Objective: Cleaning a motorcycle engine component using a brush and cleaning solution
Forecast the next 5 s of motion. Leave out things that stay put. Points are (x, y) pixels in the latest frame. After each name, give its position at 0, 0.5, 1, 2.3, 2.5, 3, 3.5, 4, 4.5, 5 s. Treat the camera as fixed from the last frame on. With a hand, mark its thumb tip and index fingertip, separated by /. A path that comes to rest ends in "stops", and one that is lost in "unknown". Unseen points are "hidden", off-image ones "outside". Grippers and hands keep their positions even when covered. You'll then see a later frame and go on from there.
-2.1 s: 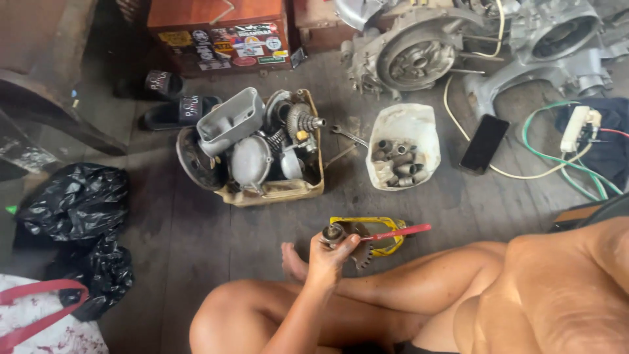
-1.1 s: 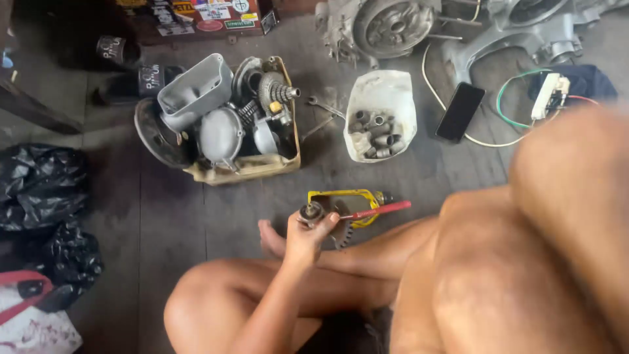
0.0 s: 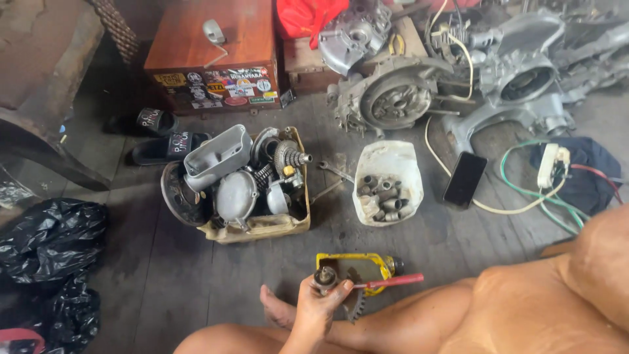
metal kickstarter shaft with toothed gear: (338, 289) (338, 296) (341, 298) stops
red toothbrush: (388, 282) (387, 289) (366, 293) (365, 296) (366, 297) (364, 303) (363, 297) (360, 299) (362, 296) (363, 306)

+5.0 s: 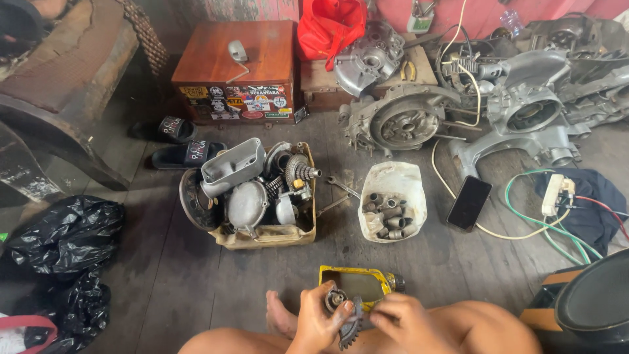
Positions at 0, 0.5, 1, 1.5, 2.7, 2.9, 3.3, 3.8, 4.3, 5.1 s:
metal kickstarter shaft with toothed gear: (344, 310) (346, 315) (349, 317) (351, 323) (348, 320) (348, 321) (347, 324) (349, 322) (350, 325) (348, 318)
red toothbrush: (368, 317) (374, 322) (376, 331) (383, 321) (386, 311) (377, 333) (385, 317) (387, 309) (379, 333) (380, 333)
left hand: (348, 306)/(340, 302) (350, 309)/(340, 310) (353, 316)/(345, 318) (354, 319)/(348, 319) (343, 303)/(341, 318) (345, 305)/(341, 319) (344, 307)/(344, 322) (343, 308)/(342, 322) (344, 309)/(343, 323) (340, 303)/(342, 313)
right hand: (376, 317)/(375, 315) (382, 323)/(382, 320) (385, 336)/(388, 329) (391, 330)/(393, 327) (397, 322)/(402, 319) (392, 329)/(396, 325) (392, 328)/(399, 324) (396, 324)/(401, 322) (390, 330)/(392, 328) (390, 331)/(394, 330)

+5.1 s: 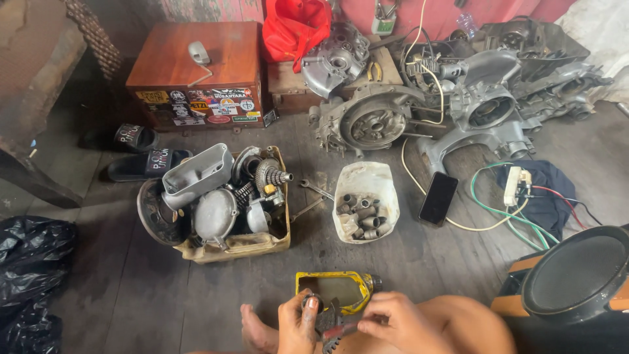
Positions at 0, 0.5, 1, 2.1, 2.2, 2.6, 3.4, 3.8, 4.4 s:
metal kickstarter shaft with toothed gear: (323, 315) (324, 318) (325, 317) (321, 315) (322, 316) (316, 310) (317, 312) (316, 315) (310, 313)
red toothbrush: (354, 325) (358, 309) (351, 326) (349, 317) (346, 327) (356, 293) (353, 308) (357, 296) (363, 291)
left hand: (315, 301)/(318, 310) (317, 302)/(319, 311) (318, 302)/(318, 314) (313, 301)/(315, 313) (314, 301)/(314, 314) (309, 297)/(312, 297) (307, 295)/(311, 309) (307, 296)/(312, 310) (292, 299)/(314, 306)
right hand: (363, 323)/(367, 321) (365, 314)/(366, 313) (359, 326)/(364, 323) (360, 322)/(363, 318) (357, 323)/(360, 318) (367, 307)/(371, 303) (361, 310)/(367, 310) (365, 306)/(371, 305) (370, 301)/(372, 302)

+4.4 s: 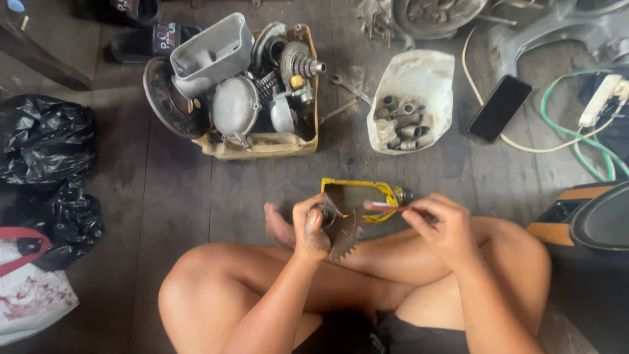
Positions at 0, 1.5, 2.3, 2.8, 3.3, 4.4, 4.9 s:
metal kickstarter shaft with toothed gear: (336, 226) (321, 198) (305, 191) (315, 200) (299, 194) (313, 215) (332, 234)
red toothbrush: (394, 207) (363, 224) (376, 213) (356, 223) (360, 215) (353, 236) (355, 251)
left hand: (318, 211)/(340, 219) (315, 186)/(316, 191) (297, 178)/(301, 198) (311, 189)/(315, 194) (299, 181)/(302, 194) (318, 222)/(308, 203) (340, 242)/(332, 212)
right hand: (401, 219)/(403, 220) (364, 229)/(367, 231) (377, 216)/(373, 224) (362, 225)/(361, 230) (365, 221)/(364, 225) (367, 236)/(371, 235) (368, 246)/(376, 240)

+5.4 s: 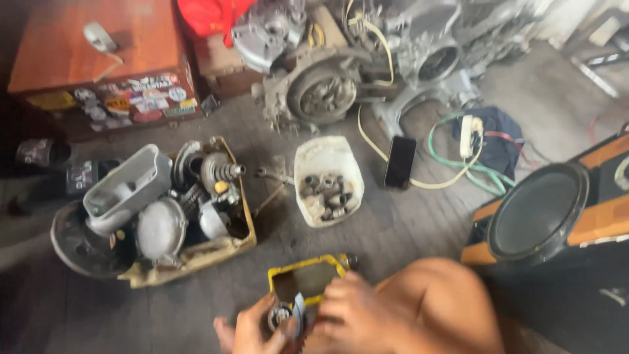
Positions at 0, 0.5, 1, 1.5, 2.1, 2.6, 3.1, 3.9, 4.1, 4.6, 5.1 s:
metal kickstarter shaft with toothed gear: (288, 318) (285, 304) (286, 319) (282, 324) (286, 310) (288, 316) (288, 310) (285, 302) (281, 300) (283, 305) (283, 311)
red toothbrush: (314, 326) (315, 311) (315, 296) (313, 300) (315, 307) (319, 311) (316, 300) (304, 311) (309, 287) (311, 300) (316, 301)
left hand: (298, 327)/(282, 301) (291, 316)/(282, 294) (291, 317)/(287, 315) (288, 315)/(285, 319) (289, 306)/(286, 307) (290, 313)/(287, 304) (294, 306)/(288, 303) (289, 302)/(289, 289) (287, 294)/(276, 286) (284, 299)/(289, 297) (283, 300)/(291, 299)
right hand: (321, 322)/(325, 311) (321, 314)/(326, 306) (326, 301)/(328, 296) (322, 304)/(321, 299) (326, 307)/(331, 301) (325, 316)/(327, 311) (327, 302)/(330, 297) (319, 303)/(325, 298) (316, 296)/(324, 291) (321, 304)/(331, 299) (329, 304)/(337, 300)

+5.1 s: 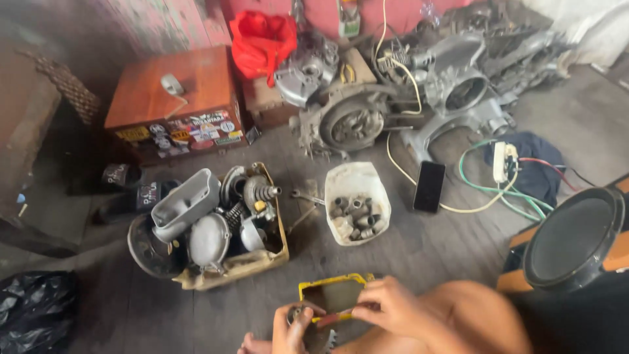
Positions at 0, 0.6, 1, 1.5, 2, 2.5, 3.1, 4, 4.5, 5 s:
metal kickstarter shaft with toothed gear: (309, 326) (307, 326) (308, 315) (306, 325) (302, 328) (301, 328) (303, 300) (315, 297) (323, 311) (331, 317)
red toothbrush: (341, 316) (337, 340) (341, 307) (336, 339) (338, 325) (341, 332) (349, 281) (353, 296) (350, 291) (365, 276)
left hand: (309, 315)/(316, 316) (302, 314)/(305, 312) (305, 317)/(305, 313) (305, 317)/(307, 315) (303, 319)/(303, 313) (302, 317)/(304, 313) (298, 301)/(302, 294) (339, 321)/(318, 310) (335, 316)/(325, 315) (337, 330)/(330, 322)
right hand: (353, 320)/(361, 317) (352, 328)/(359, 324) (358, 321)/(363, 318) (354, 328)/(355, 324) (355, 320)/(358, 317) (358, 321)/(361, 319) (362, 290)/(362, 288) (357, 293)/(358, 292) (358, 291)/(358, 288) (373, 281)/(370, 276)

